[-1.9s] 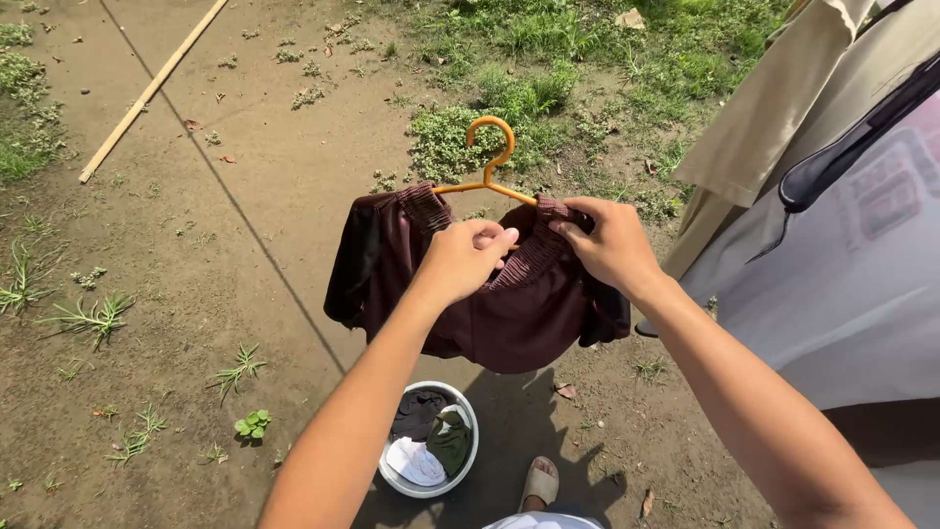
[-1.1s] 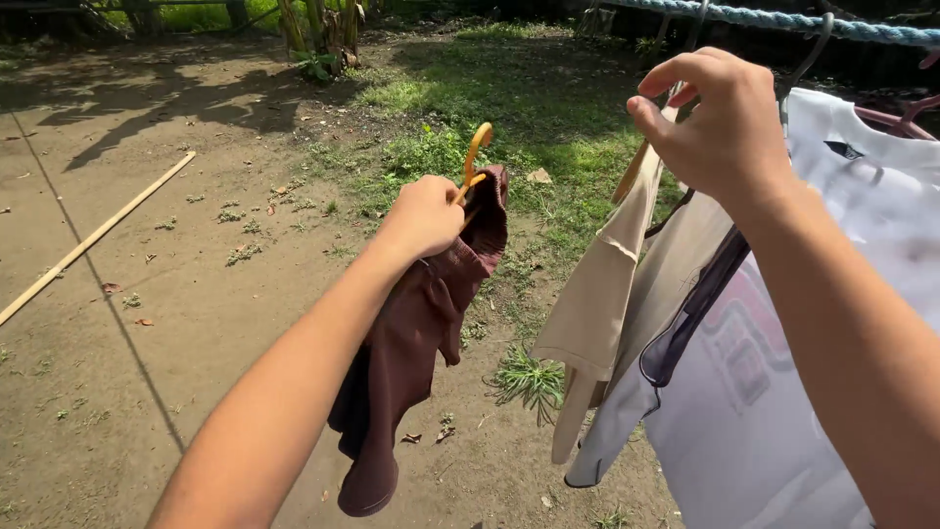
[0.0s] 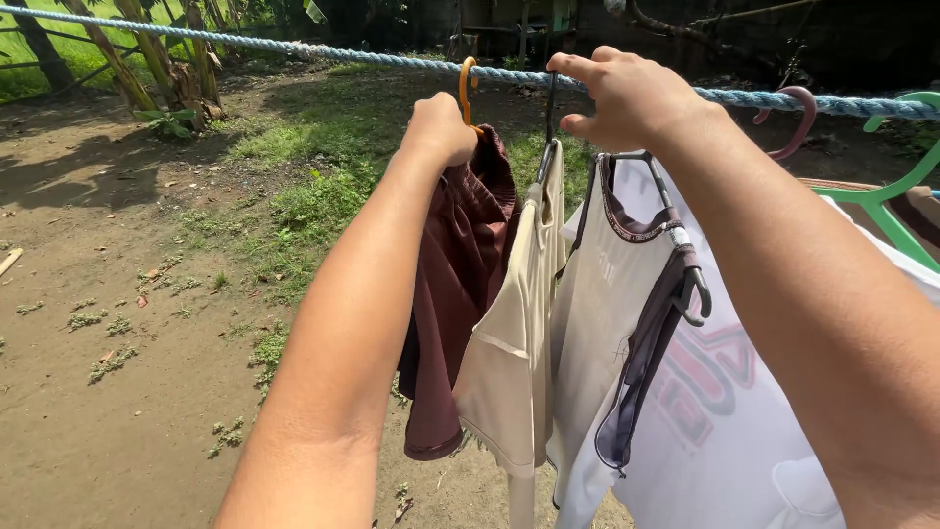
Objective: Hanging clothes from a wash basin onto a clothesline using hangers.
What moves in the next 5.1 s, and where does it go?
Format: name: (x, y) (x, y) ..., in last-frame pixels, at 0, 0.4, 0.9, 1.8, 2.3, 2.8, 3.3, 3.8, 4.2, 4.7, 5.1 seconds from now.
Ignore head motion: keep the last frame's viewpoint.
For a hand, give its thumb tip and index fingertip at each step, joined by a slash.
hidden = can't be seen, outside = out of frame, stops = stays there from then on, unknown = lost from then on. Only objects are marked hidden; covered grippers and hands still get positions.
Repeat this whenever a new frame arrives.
maroon shorts: (455, 272) (458, 265) (455, 279) (409, 291) stops
orange plastic hanger: (467, 121) (466, 124) (467, 108) (423, 239) hidden hidden hidden hidden hidden hidden hidden
left hand: (468, 136)/(455, 128) (464, 139)/(451, 134) (507, 172)/(495, 142) outside/(497, 482) outside outside outside outside outside unknown
right hand: (569, 125)/(555, 56) (555, 103)/(565, 57) (611, 183)/(618, 139) (629, 525)/(616, 481) outside outside outside outside outside outside outside

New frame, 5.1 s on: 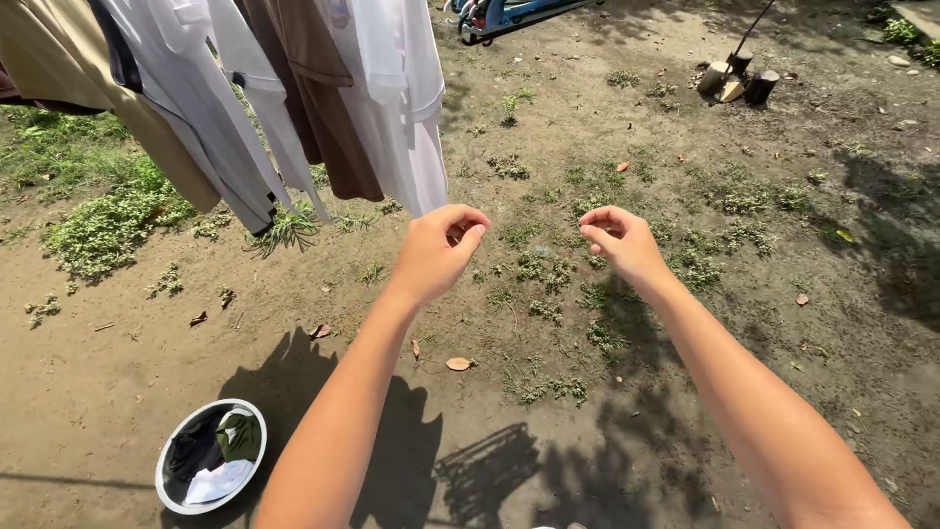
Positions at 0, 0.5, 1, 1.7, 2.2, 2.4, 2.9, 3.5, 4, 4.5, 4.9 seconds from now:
light blue plastic hanger: hidden outside outside outside outside outside (706, 11) (524, 392) (402, 474) (233, 434) (69, 392)
left hand: (480, 228)/(484, 223) (536, 118)/(535, 115) (545, 12)/outside outside outside outside (606, 113)/(588, 92) (507, 487)/(481, 490) outside (252, 513)/(240, 514) (76, 489)/(67, 489)
right hand: (583, 228)/(581, 223) (642, 136)/(640, 130) (635, 57)/(641, 48) outside outside outside (628, 34)/outside (483, 349)/(462, 338) (404, 443)/(407, 424) (272, 428)/(288, 422) (132, 395)/(145, 391)

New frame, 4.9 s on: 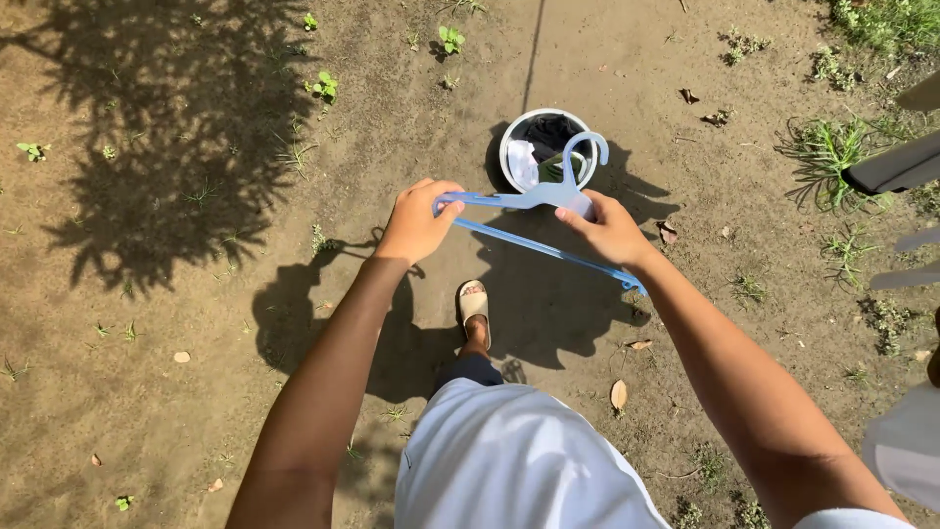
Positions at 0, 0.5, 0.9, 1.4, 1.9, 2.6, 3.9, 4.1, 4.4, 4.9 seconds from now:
light blue plastic hanger: (558, 200) (585, 71) (591, 52) (603, 108) (593, 153) (616, 129) outside outside outside outside
olive green shorts: (561, 169) (561, 169) (561, 169) (561, 169) (561, 169) (569, 139) (603, 48) (588, 63) (586, 45) (590, 56)
left hand: (458, 205)/(460, 191) (485, 61)/(473, 33) (510, 85)/(508, 84) (530, 144)/(531, 145) (548, 196)/(540, 190) (581, 135)/(579, 128) (546, 85)/(536, 70) (521, 46)/(513, 42) outside outside
right hand: (558, 213)/(563, 214) (590, 88)/(594, 101) (597, 59)/(602, 77) (609, 113)/(607, 124) (594, 157)/(591, 165) (614, 138)/(617, 146) outside outside (667, 11)/(670, 13) outside/(730, 8)

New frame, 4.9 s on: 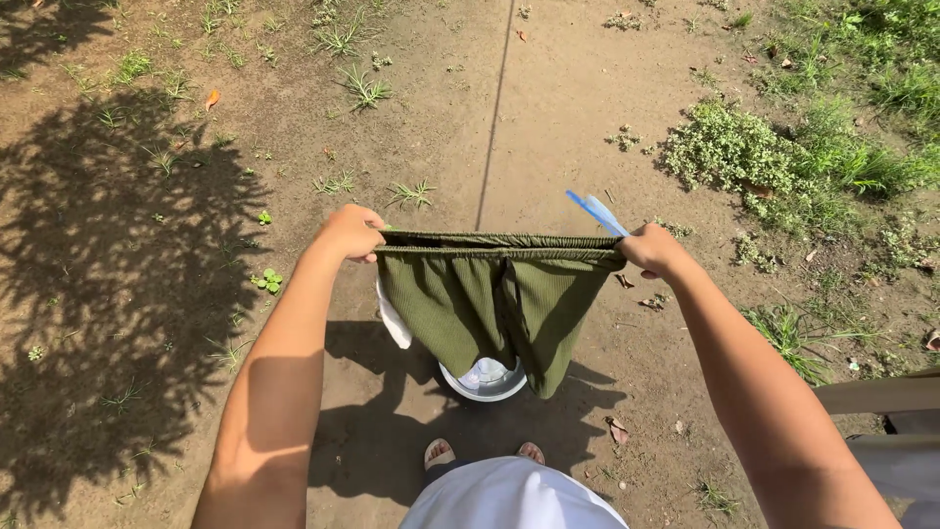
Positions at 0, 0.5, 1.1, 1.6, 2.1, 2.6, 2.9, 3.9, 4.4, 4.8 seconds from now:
light blue plastic hanger: (605, 220) (629, 199) (597, 245) (573, 259) (591, 252) (513, 251) (510, 260) (501, 241) (519, 237) (507, 192)
olive green shorts: (496, 306) (509, 263) (518, 307) (488, 294) (392, 272) (449, 306) (466, 295) (466, 295) (443, 293) (438, 283)
left hand: (378, 241)/(389, 233) (403, 229)/(423, 215) (436, 260)/(452, 258) (417, 202)/(431, 192) (404, 205)/(411, 198) (434, 215)/(434, 208) (443, 211)/(439, 200) (474, 214)/(473, 202) (493, 237)/(487, 211) (460, 218)/(452, 195)
right hand: (622, 248)/(627, 260) (635, 226)/(638, 233) (598, 270)/(600, 268) (572, 270)/(575, 277) (607, 260)/(588, 270) (524, 261)/(517, 270) (527, 268)/(527, 274) (509, 246)/(506, 263) (537, 232)/(519, 254) (554, 221)/(557, 214)

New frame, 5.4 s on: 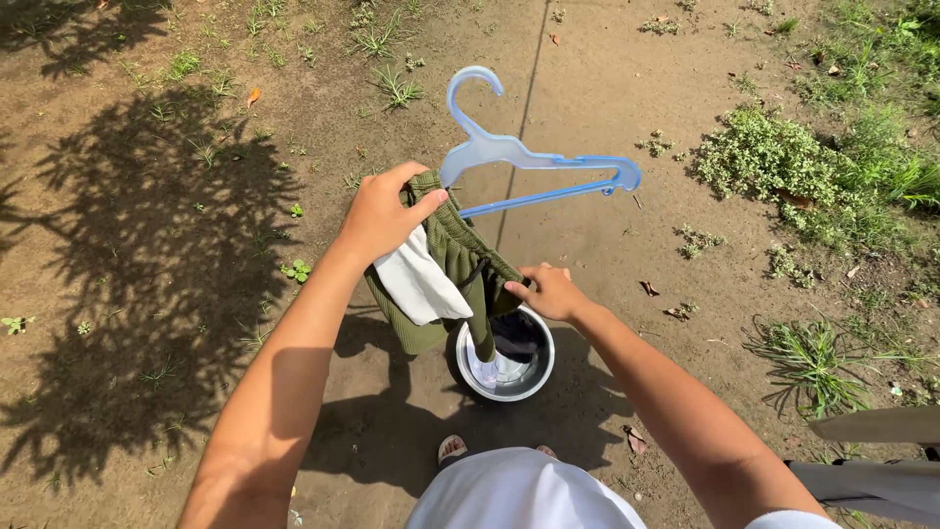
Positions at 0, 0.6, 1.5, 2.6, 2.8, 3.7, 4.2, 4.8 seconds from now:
light blue plastic hanger: (492, 156) (471, 213) (499, 221) (510, 205) (499, 218) (512, 239) (501, 212) (512, 226)
olive green shorts: (444, 272) (472, 271) (497, 286) (510, 270) (503, 279) (502, 301) (502, 289) (510, 302)
left hand: (446, 199)/(430, 174) (421, 233)/(415, 209) (450, 237)/(446, 212) (465, 215)/(464, 191) (464, 223)/(467, 217) (474, 237)/(471, 235) (464, 225)/(459, 222) (473, 230)/(464, 231)
right hand: (510, 289)/(516, 277) (586, 238)/(586, 224) (626, 242)/(619, 220) (594, 239)/(592, 217) (584, 247)/(583, 223) (588, 254)/(587, 248) (584, 240)/(605, 212) (595, 243)/(619, 242)

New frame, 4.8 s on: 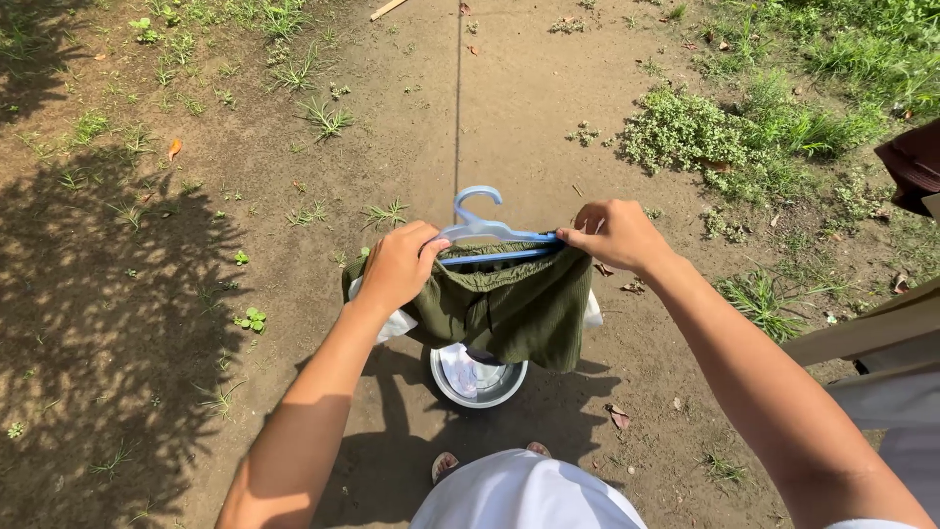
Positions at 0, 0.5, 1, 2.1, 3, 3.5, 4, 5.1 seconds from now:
light blue plastic hanger: (482, 232) (502, 231) (523, 226) (562, 201) (569, 205) (563, 203) (558, 213) (469, 225)
olive green shorts: (492, 306) (490, 292) (517, 290) (551, 267) (545, 278) (562, 297) (554, 292) (514, 295)
left hand: (445, 242)/(436, 244) (468, 240)/(462, 240) (487, 238)/(480, 236) (446, 239)/(433, 222) (425, 209)/(424, 202) (483, 225)/(484, 211) (487, 220)/(488, 215) (462, 227)/(450, 222)
right hand: (563, 237)/(584, 232) (548, 228)/(552, 227) (586, 237)/(584, 218) (619, 222)/(623, 201) (628, 228)/(635, 213) (624, 231)/(631, 213) (617, 237)/(623, 218) (593, 274)/(591, 244)

